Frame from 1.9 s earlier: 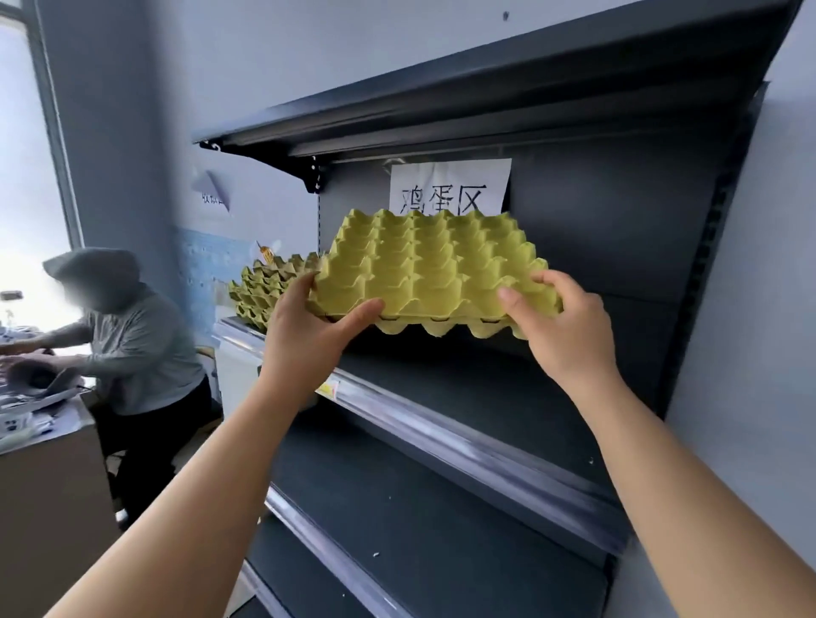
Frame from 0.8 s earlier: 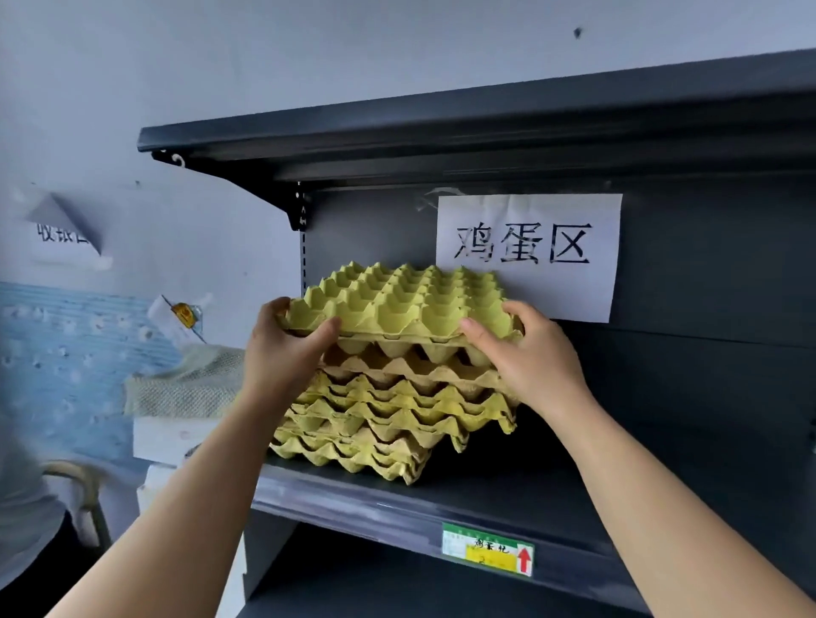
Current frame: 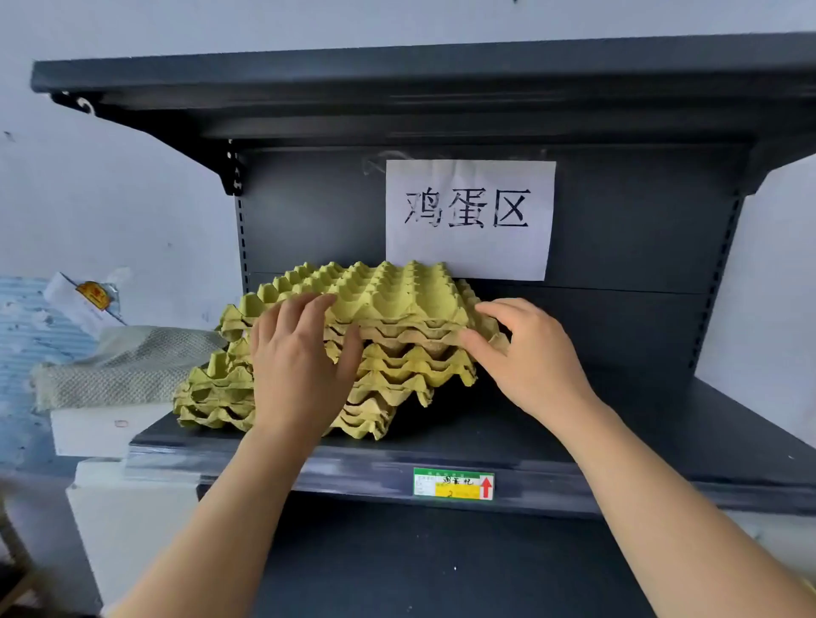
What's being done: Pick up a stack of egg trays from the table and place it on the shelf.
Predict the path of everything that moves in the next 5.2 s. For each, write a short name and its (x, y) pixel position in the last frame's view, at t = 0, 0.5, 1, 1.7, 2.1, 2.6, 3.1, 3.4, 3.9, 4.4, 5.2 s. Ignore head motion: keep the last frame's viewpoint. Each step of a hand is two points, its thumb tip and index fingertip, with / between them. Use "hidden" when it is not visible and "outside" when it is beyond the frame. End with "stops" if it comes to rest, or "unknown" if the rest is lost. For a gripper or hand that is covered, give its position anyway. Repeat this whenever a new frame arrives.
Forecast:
yellow-green egg tray stack: hidden outside outside outside outside outside outside outside outside outside (738, 381)
left hand: (352, 326)/(331, 303) (783, 553)/(746, 516) outside outside outside outside outside/(697, 610) outside/(707, 601) outside/(734, 598) outside outside
right hand: (459, 330)/(473, 305) outside outside outside outside outside outside outside outside outside outside

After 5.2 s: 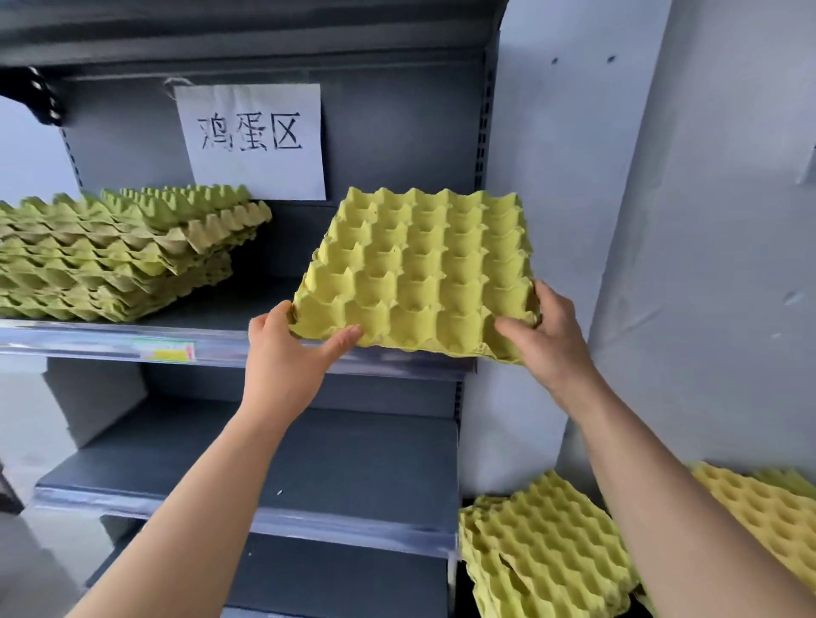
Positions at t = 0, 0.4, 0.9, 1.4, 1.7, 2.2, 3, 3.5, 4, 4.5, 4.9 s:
yellow-green egg tray stack: (421, 274) (347, 273) (340, 296) (352, 308) stops
orange egg tray stack: (759, 516) (759, 516) (759, 516) (759, 516) (759, 516) (759, 516) (767, 513) (762, 524) (771, 473) (764, 405) (698, 321)
left hand: (361, 327)/(318, 314) (289, 293)/(247, 289) (286, 301)/(247, 293) (383, 335)/(381, 322) (515, 427)/(510, 408) (701, 511)/(685, 494) (715, 528)/(683, 504) (712, 535)/(668, 510) (726, 475)/(677, 456) (767, 444)/(666, 413) (711, 385)/(648, 359)
right hand: (495, 320)/(499, 298) (383, 295)/(401, 279) (378, 307)/(386, 303) (469, 343)/(487, 329) (608, 443)/(624, 429) outside (813, 568)/outside (806, 579)/outside outside outside (767, 369)/(779, 316)

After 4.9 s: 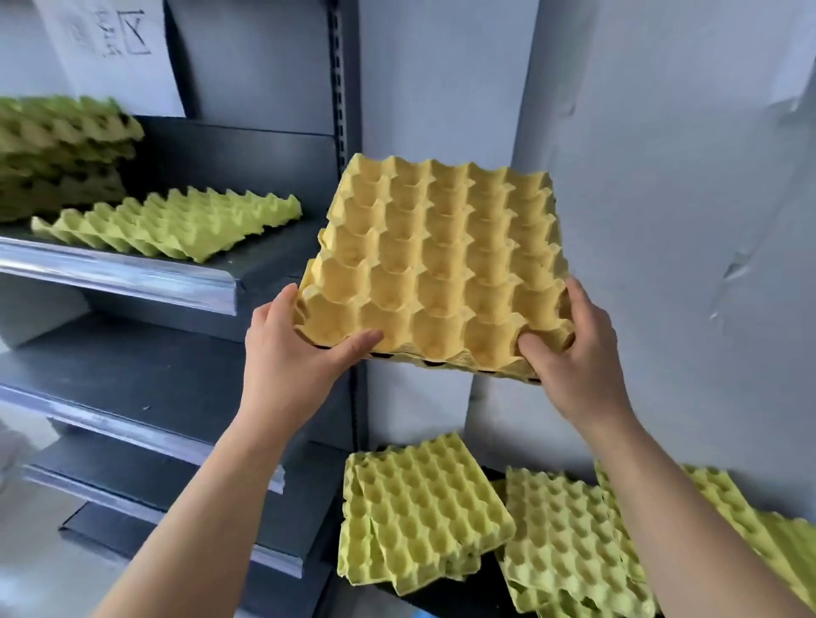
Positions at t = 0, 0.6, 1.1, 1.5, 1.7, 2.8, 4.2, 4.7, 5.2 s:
orange egg tray stack: (437, 265) (132, 146) (150, 176) (148, 197) (136, 193) hidden hidden hidden hidden
yellow-green egg tray stack: (711, 508) (711, 508) (711, 508) (711, 508) (711, 508) (711, 508) (680, 514) (703, 491) (675, 413)
left hand: (382, 336)/(330, 299) (53, 166)/(13, 154) (88, 183)/(66, 182) (98, 197)/(85, 197) (94, 198)/(81, 188) (496, 485)/(496, 461) (670, 538)/(613, 519) (687, 508)/(630, 467) (641, 440)/(586, 382)
right hand: (521, 332)/(566, 271) (220, 194)/(237, 171) (182, 195)/(229, 178) (192, 215)/(244, 194) (181, 209)/(231, 195) (593, 519)/(617, 512) (741, 564)/(771, 541) (766, 529)/(802, 529) (746, 465)/(786, 462)

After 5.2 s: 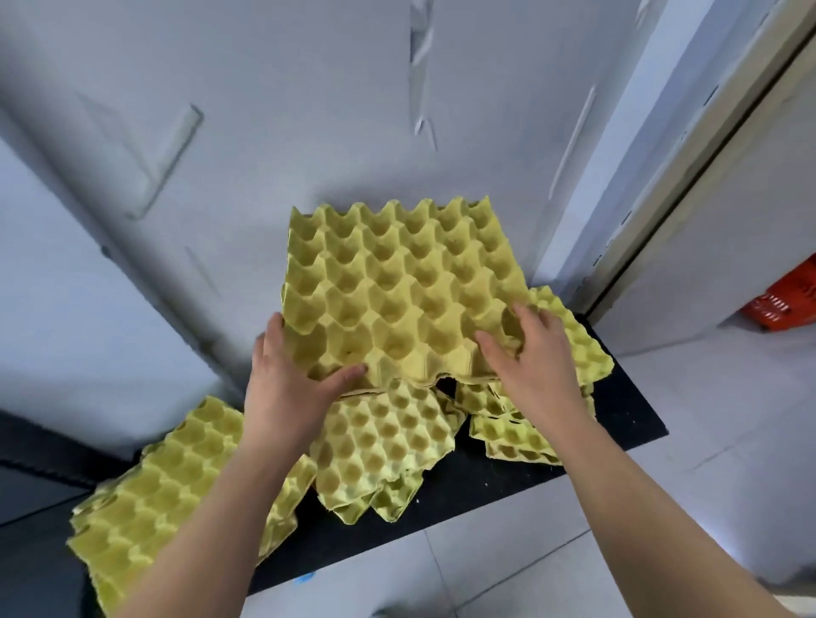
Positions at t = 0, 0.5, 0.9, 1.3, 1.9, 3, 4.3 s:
yellow-green egg tray stack: (402, 293) outside hidden hidden hidden hidden hidden
left hand: (366, 364)/(282, 306) outside unknown
right hand: (479, 330)/(512, 298) (221, 394)/(312, 276) unknown

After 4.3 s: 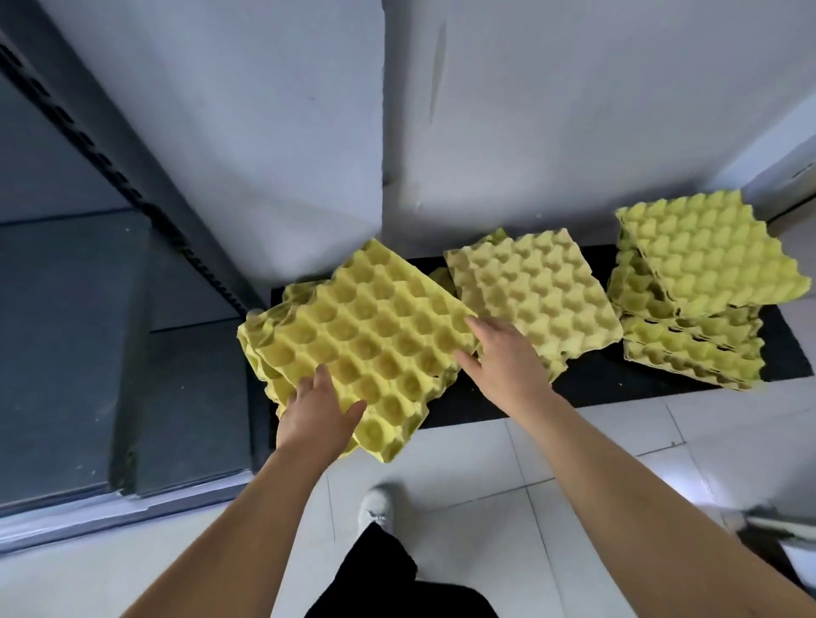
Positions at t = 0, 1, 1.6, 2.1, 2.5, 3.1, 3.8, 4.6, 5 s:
yellow-green egg tray stack: (367, 344) (350, 347) (370, 303) (320, 180) hidden hidden hidden hidden hidden
left hand: (362, 397)/(319, 361) (338, 401)/(273, 379) (316, 368)/(249, 331) unknown
right hand: (455, 344)/(467, 309) (420, 363)/(442, 322) (473, 335)/(509, 279) outside unknown

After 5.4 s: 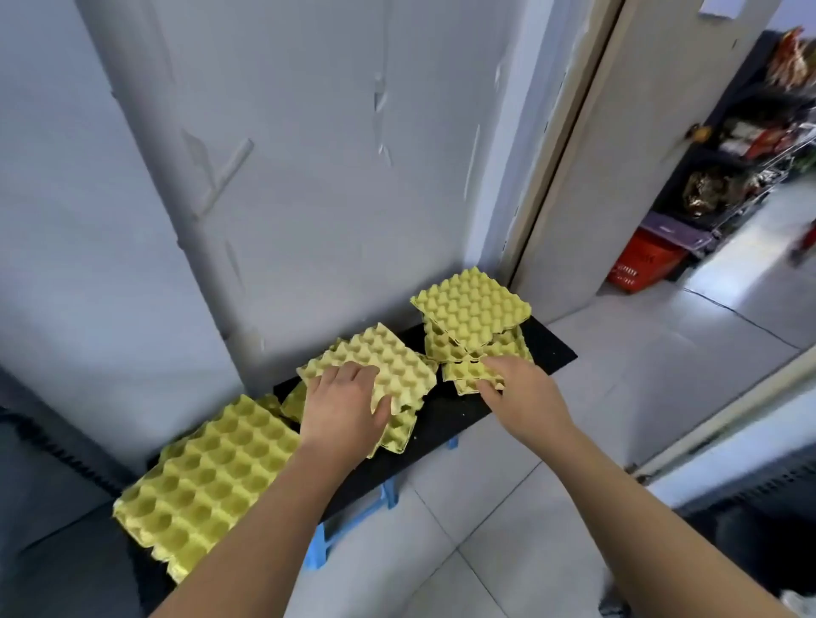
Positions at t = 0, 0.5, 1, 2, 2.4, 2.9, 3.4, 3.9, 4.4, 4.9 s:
yellow-green egg tray stack: (471, 307) (471, 307) (471, 307) (472, 288) (465, 244) (412, 179) (97, 58) hidden hidden hidden
left hand: (384, 404)/(371, 382) (450, 300)/(441, 292) (479, 305)/(461, 295) (479, 322)/(441, 304) (472, 277)/(426, 261) (434, 232)/(371, 203) (117, 191)/outside unknown
right hand: (478, 376)/(480, 356) (507, 298)/(508, 288) (519, 285)/(521, 280) (505, 304)/(509, 289) (500, 257)/(504, 240) (469, 195)/(465, 163) (280, 84)/(252, 44) unknown

